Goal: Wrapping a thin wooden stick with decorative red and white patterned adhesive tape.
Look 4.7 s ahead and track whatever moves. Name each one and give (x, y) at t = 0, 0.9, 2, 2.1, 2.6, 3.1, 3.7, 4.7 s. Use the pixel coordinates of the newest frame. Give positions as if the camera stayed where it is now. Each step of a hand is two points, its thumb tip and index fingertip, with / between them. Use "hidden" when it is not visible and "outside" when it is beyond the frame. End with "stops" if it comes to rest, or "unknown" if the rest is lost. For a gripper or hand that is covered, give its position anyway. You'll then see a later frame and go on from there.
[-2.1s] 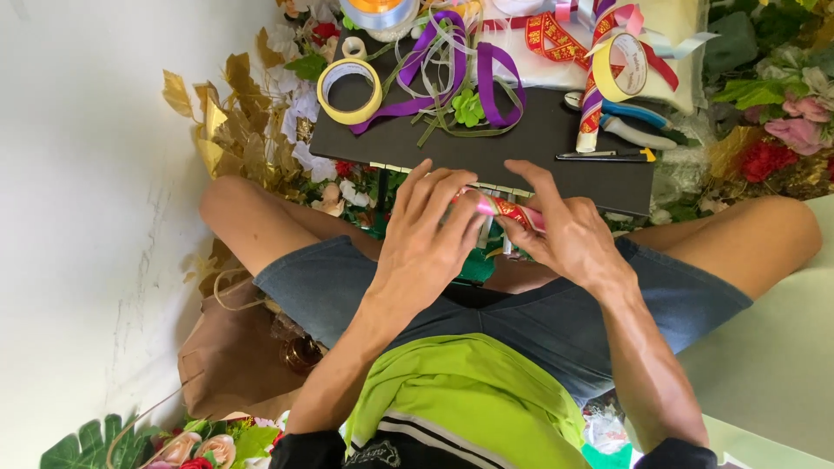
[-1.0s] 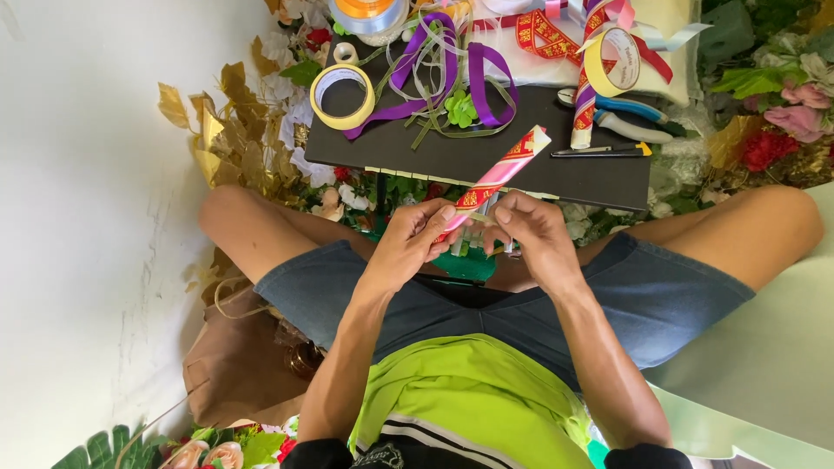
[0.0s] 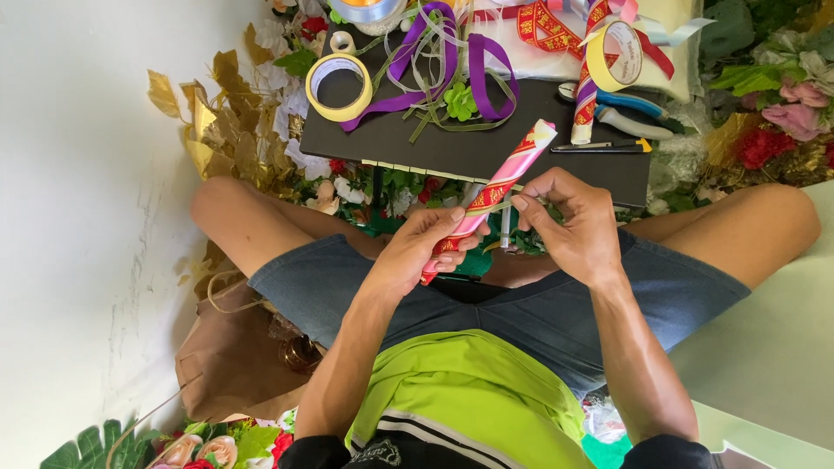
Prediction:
red and pink wrapped stick: (487, 201) (488, 206) (484, 205) (481, 206) (476, 221) (477, 223) (482, 233) (484, 242)
left hand: (464, 212)/(473, 233) (472, 224)/(483, 223) (481, 208)/(484, 212) (477, 208)/(483, 214) (473, 210)/(483, 225) (471, 211)/(488, 225) (471, 218)/(495, 237) (479, 221)/(506, 255)
right hand: (517, 198)/(519, 209) (515, 198)/(518, 199) (493, 204)/(497, 211) (503, 202)/(510, 204) (526, 186)/(535, 195) (525, 182)/(533, 194) (527, 184)/(535, 190) (520, 191)/(531, 197)

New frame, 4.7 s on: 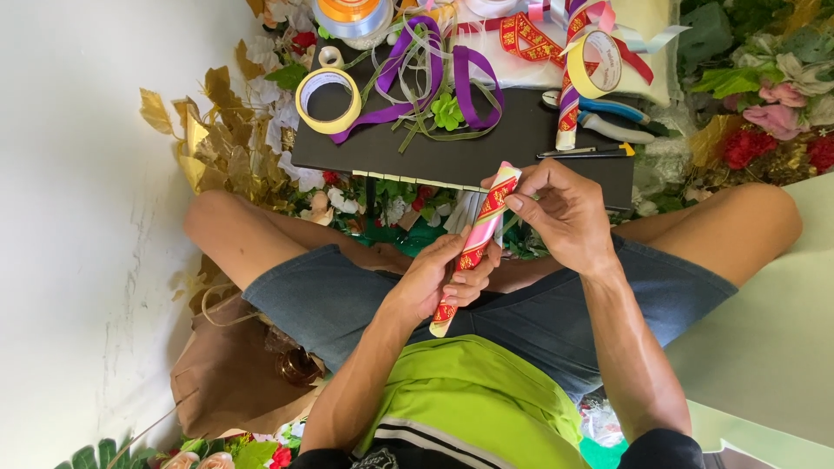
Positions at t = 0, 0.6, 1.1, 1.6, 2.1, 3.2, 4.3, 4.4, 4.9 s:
red and pink wrapped stick: (474, 248) (474, 241) (476, 247) (461, 250) (461, 259) (466, 276) (458, 274) (461, 277) (453, 265)
left hand: (468, 227)/(496, 260) (465, 221)/(488, 255) (469, 211)/(500, 249) (473, 216)/(495, 201) (469, 217)/(495, 207) (471, 225)/(494, 251) (481, 219)/(497, 245) (483, 221)/(504, 240) (482, 219)/(491, 238)
right hand: (506, 197)/(517, 202) (514, 192)/(526, 199) (509, 203)/(521, 208) (494, 202)/(502, 203) (511, 194)/(514, 202) (507, 204)/(515, 214) (499, 212)/(502, 218) (498, 213)/(503, 219) (494, 210)/(496, 214)

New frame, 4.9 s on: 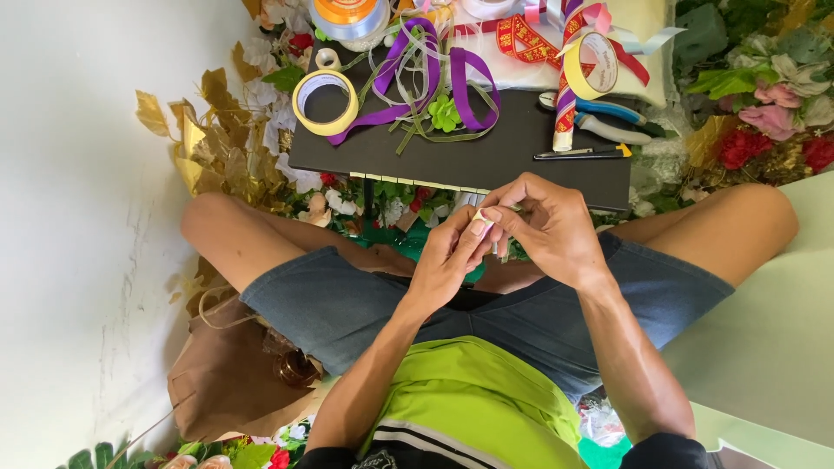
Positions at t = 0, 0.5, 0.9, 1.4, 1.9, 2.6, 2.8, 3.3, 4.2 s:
red and pink wrapped stick: (451, 267) (449, 269) (443, 267) (438, 267) (436, 262) (430, 272) (433, 269) (439, 269) (445, 270)
thin olive green ribbon: hidden (502, 222) (481, 218) (490, 205) (486, 218) (483, 224) (471, 228) (476, 227) (487, 225)
left hand: (480, 221)/(488, 240) (476, 219)/(491, 241) (464, 217)/(479, 239) (462, 220)/(475, 242) (463, 219)/(478, 240) (478, 237)/(479, 253) stops
right hand: (491, 212)/(493, 216) (514, 220)/(512, 216) (512, 224)/(506, 196) (500, 194)/(488, 194) (495, 204)/(487, 198) (492, 227)/(476, 212) (496, 230)/(463, 226) (483, 225)/(481, 222) (492, 214)/(486, 207)

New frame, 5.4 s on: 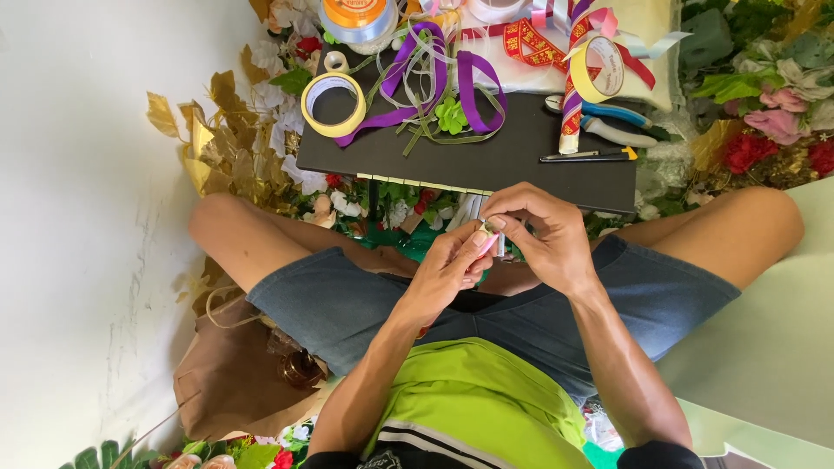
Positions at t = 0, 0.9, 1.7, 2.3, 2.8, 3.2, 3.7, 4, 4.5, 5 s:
small piece of yellow tape: (541, 199) (541, 199) (541, 199) (541, 199) (538, 200) (493, 223) (472, 229) stops
left hand: (486, 232)/(496, 256) (484, 231)/(497, 252) (482, 233)/(494, 253) (486, 238)/(497, 261) (468, 226)/(483, 246) (465, 222)/(482, 241) (471, 226)/(488, 249) (470, 227)/(489, 246) (472, 229)/(489, 246) (468, 230)/(484, 250)
right hand: (493, 218)/(483, 211) (521, 213)/(497, 222) (511, 221)/(490, 229) (572, 196)/(546, 210) (545, 199)/(539, 203) (502, 221)/(501, 228) (477, 230)/(481, 233) stops

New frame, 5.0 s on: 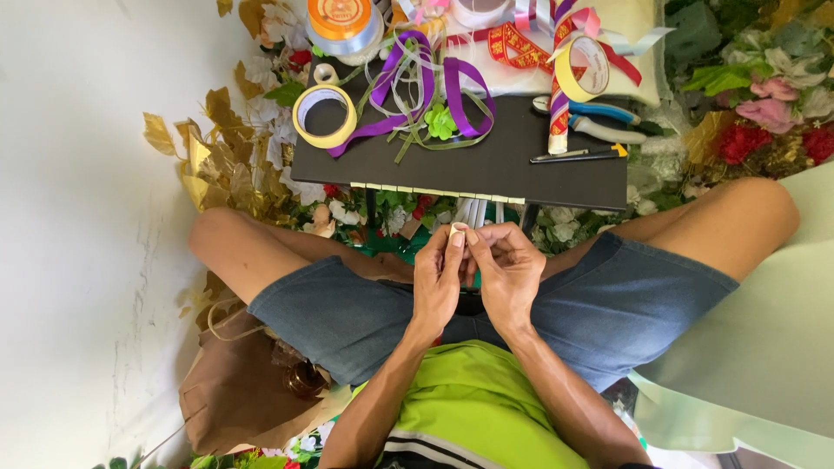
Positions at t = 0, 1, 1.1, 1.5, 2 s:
right hand: (469, 232)/(469, 241) (481, 229)/(475, 221) (486, 226)/(465, 218) (495, 223)/(478, 210) (474, 237)/(471, 229)

